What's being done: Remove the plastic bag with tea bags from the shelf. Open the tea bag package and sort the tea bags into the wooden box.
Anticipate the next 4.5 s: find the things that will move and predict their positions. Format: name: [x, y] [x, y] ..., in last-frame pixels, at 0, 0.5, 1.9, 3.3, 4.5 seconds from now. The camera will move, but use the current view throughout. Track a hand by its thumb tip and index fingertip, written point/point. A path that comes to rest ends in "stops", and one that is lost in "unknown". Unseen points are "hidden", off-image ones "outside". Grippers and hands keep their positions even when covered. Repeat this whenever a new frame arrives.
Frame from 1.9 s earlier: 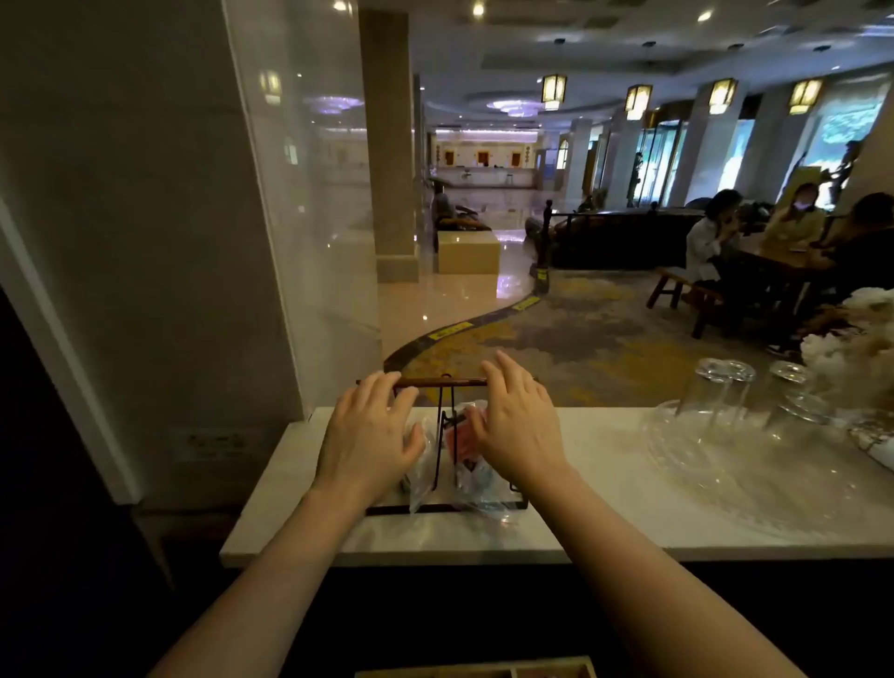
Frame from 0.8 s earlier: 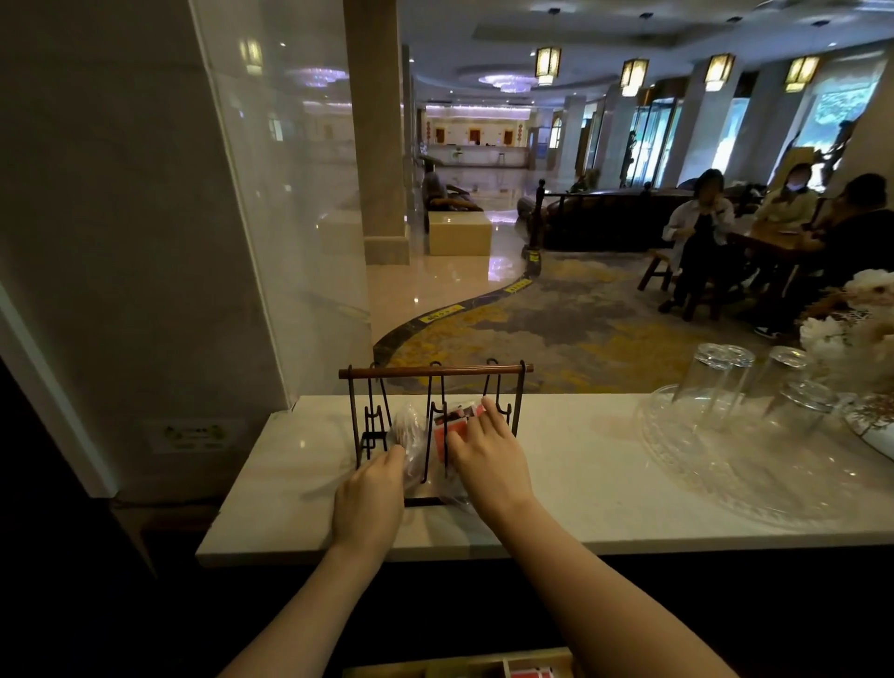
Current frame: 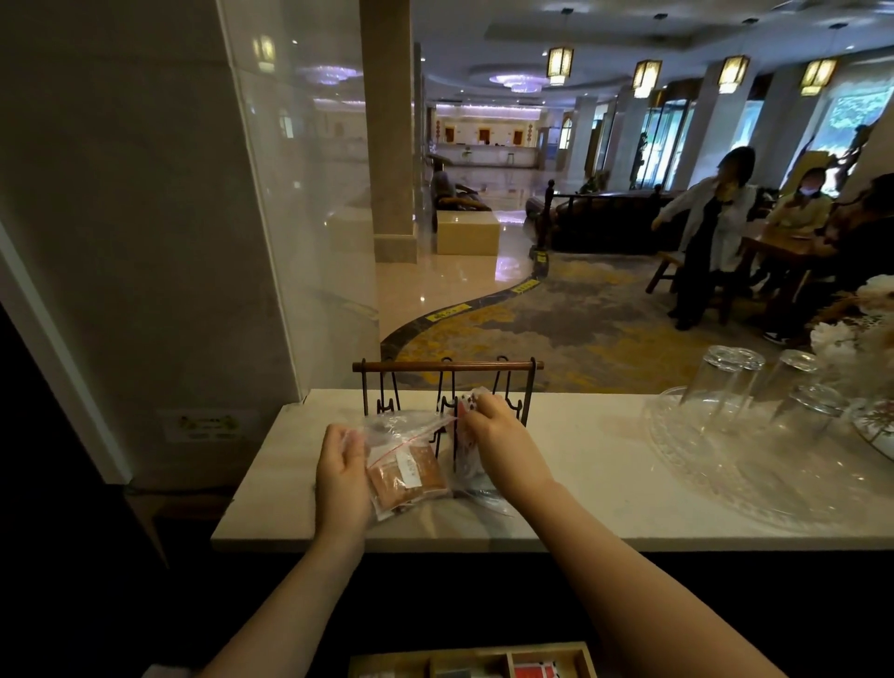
clear plastic bag of brown tea bags: [404, 467] [411, 489] [436, 536] [419, 575] outside
clear plastic bag of red tea bags: [471, 445] [474, 455] [458, 467] [376, 545] outside
clear plastic bag of gray-green tea bags: hidden hidden hidden [477, 455] outside
left hand: [356, 429]/[371, 436] [364, 467]/[369, 460] [388, 476]/[427, 471] [398, 526]/[382, 503] outside
right hand: [459, 429]/[460, 422] [471, 419]/[457, 414] [497, 404]/[480, 413] [479, 468]/[481, 474] [416, 663]/[395, 672]

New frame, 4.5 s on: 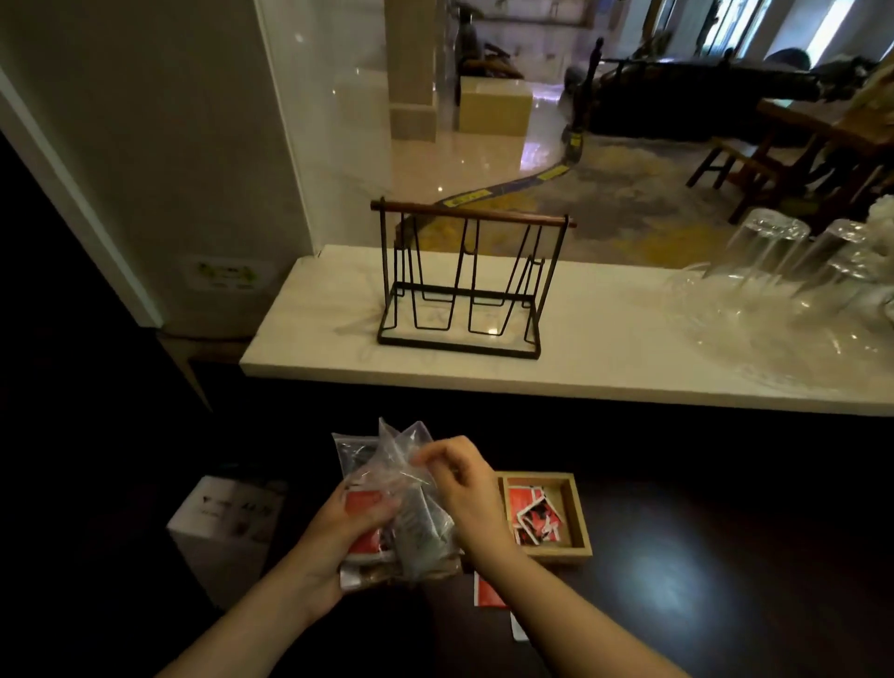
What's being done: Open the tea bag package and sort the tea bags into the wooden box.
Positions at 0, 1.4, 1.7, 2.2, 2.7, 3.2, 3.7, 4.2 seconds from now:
clear plastic bag of brown tea bags: [377, 566] [405, 648] [392, 644] stops
clear plastic bag of red tea bags: [366, 506] [402, 605] [469, 593] [483, 589] [472, 610] stops
clear plastic bag of gray-green tea bags: [416, 503] [470, 617] [505, 620] [539, 619] [529, 628] [464, 626] [454, 616] [457, 579]
left hand: [413, 509]/[405, 473] [381, 623]/[373, 598] [449, 655]/[459, 606] [477, 666]/[487, 627] [520, 563]/[515, 569] [434, 575]/[433, 584] [439, 541]/[436, 553] [421, 520]/[416, 538]
right hand: [426, 459]/[408, 460] [478, 585]/[482, 590] [509, 579]/[511, 588] [560, 569]/[552, 580] [515, 583]/[509, 583] [540, 571]/[534, 561] [474, 668]/[493, 569] [494, 607]/[481, 593]

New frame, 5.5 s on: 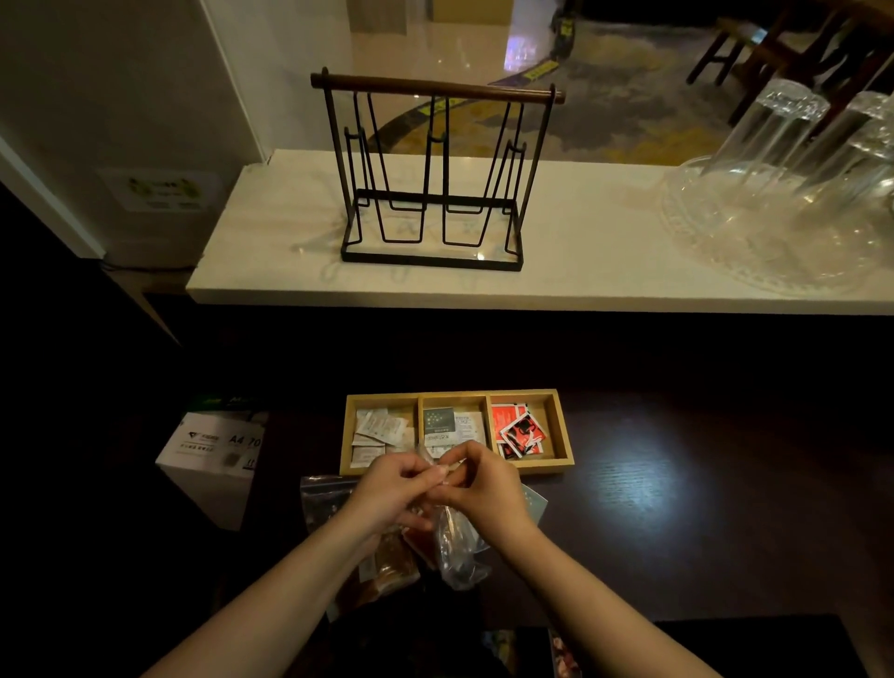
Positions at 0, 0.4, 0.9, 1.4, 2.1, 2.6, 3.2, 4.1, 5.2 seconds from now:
clear plastic bag of red tea bags: [422, 542] [422, 542] [422, 542] [422, 542] [422, 542] [422, 542] [422, 542] [422, 542] [462, 517]
clear plastic bag of gray-green tea bags: [454, 535] [452, 534] [458, 515] [464, 517] [424, 463] [403, 436] [410, 426] [431, 410] [595, 413]
left hand: [447, 470]/[447, 476] [443, 471]/[438, 482] [409, 490]/[404, 490] [427, 457]/[424, 464] [387, 448]/[434, 477] [333, 423]/[352, 431] [346, 389]/[354, 402] [396, 363]/[403, 367] [444, 493]/[449, 481]
right hand: [428, 493]/[440, 469] [441, 479]/[436, 483] [488, 458]/[481, 462] [485, 436]/[490, 431] [428, 415]/[445, 394] [470, 386]/[454, 372] [477, 402]/[472, 399] [485, 407]/[480, 396] [620, 459]/[632, 438]

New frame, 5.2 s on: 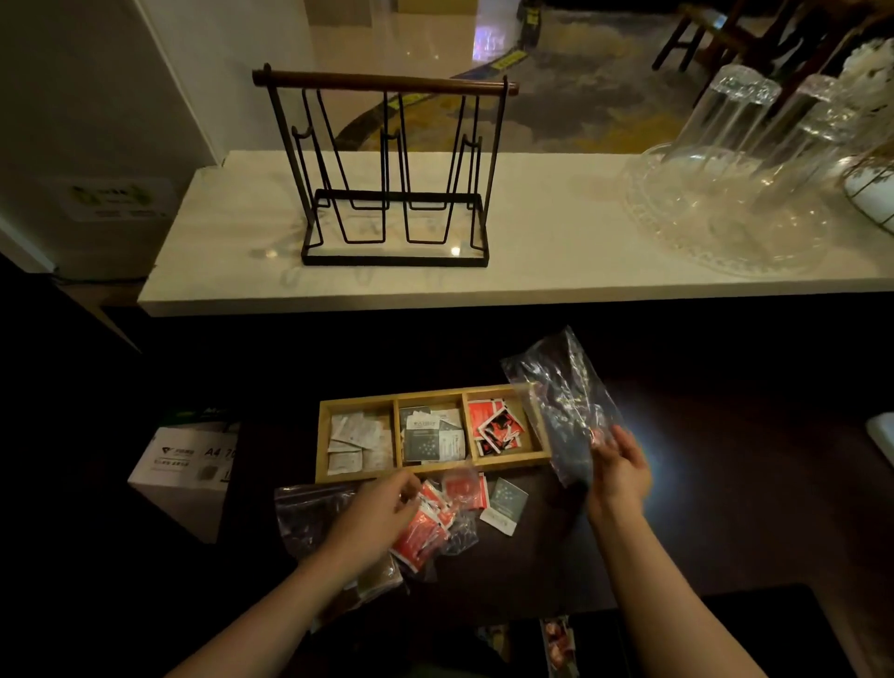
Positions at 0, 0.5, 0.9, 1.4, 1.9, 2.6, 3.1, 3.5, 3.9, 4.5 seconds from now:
clear plastic bag of red tea bags: [432, 523] [444, 518] [444, 479] [426, 448] [428, 473] [436, 517] [440, 521] [434, 526] [440, 516] [441, 505]
clear plastic bag of gray-green tea bags: [566, 405] [578, 442] [578, 429] [582, 441] stops
left hand: [421, 495]/[426, 482] [428, 551]/[432, 477] [444, 507]/[437, 460] [412, 463]/[434, 430] [404, 494]/[411, 450] [429, 461]/[424, 470] [423, 477]/[429, 484] [439, 470]/[438, 483] [441, 465]/[441, 479] [404, 485]/[402, 483]
right hand: [595, 448]/[606, 427] [573, 493]/[599, 475] [569, 458]/[578, 440] [489, 387]/[447, 428] [455, 445]/[452, 457] [425, 483]/[434, 485] [428, 477]/[428, 477] [419, 491]/[425, 464] [442, 467]/[436, 453] [494, 450]/[481, 453]

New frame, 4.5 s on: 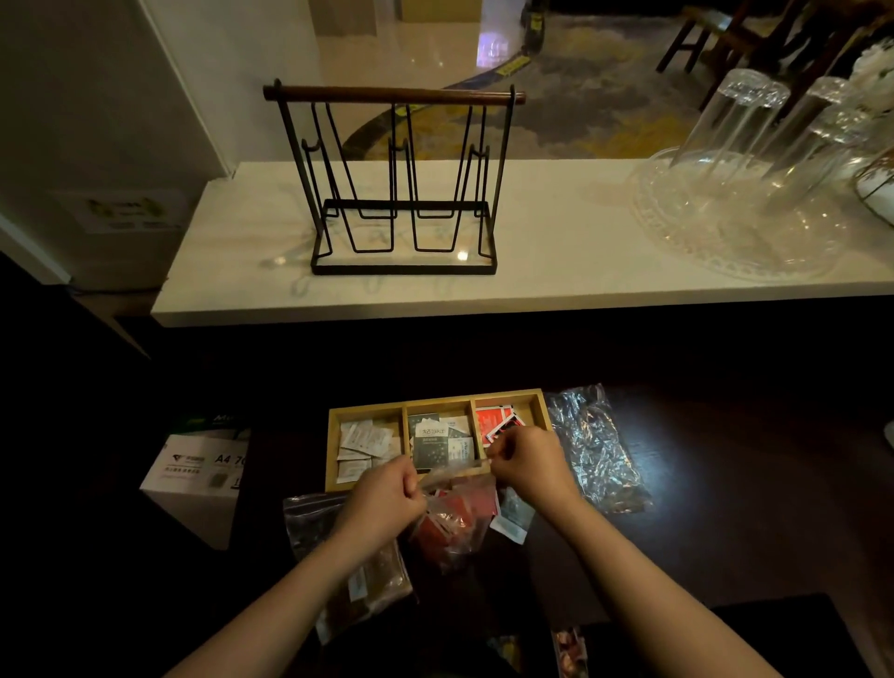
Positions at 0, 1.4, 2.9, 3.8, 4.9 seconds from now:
clear plastic bag of red tea bags: [453, 514] [452, 432] [500, 412] [502, 407] [588, 431]
left hand: [414, 494]/[413, 492] [399, 445]/[410, 451] [476, 388]/[459, 397] [443, 393]/[439, 388] [346, 517]/[337, 527]
right hand: [504, 458]/[491, 461] [481, 373]/[483, 379] [546, 407]/[537, 403] [572, 398]/[566, 384] [568, 470]/[574, 449]

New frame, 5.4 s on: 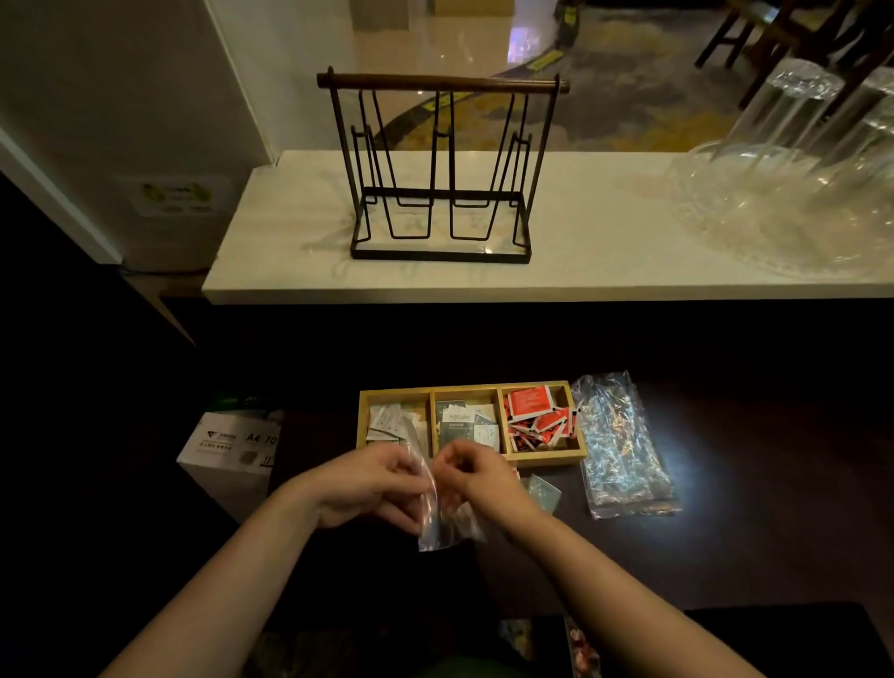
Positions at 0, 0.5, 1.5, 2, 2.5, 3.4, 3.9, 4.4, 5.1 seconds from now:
clear plastic bag of brown tea bags: [437, 503] [448, 518] [453, 514] [456, 495] [453, 497] [402, 448] [353, 424] [350, 415] [366, 405]
left hand: [432, 486]/[433, 489] [458, 457]/[456, 464] [456, 453]/[455, 472] [424, 468]/[425, 481] [418, 455]/[415, 462] [367, 436]/[386, 439] [282, 378]/[284, 415] [296, 358]/[295, 392] [334, 336]/[324, 371]
right hand: [432, 467]/[431, 472] [443, 464]/[439, 443] [454, 456]/[449, 451] [502, 444]/[501, 450] [495, 429]/[488, 417] [436, 376]/[434, 371] [429, 404]/[424, 396] [416, 409]/[413, 402] [426, 411]/[419, 403]

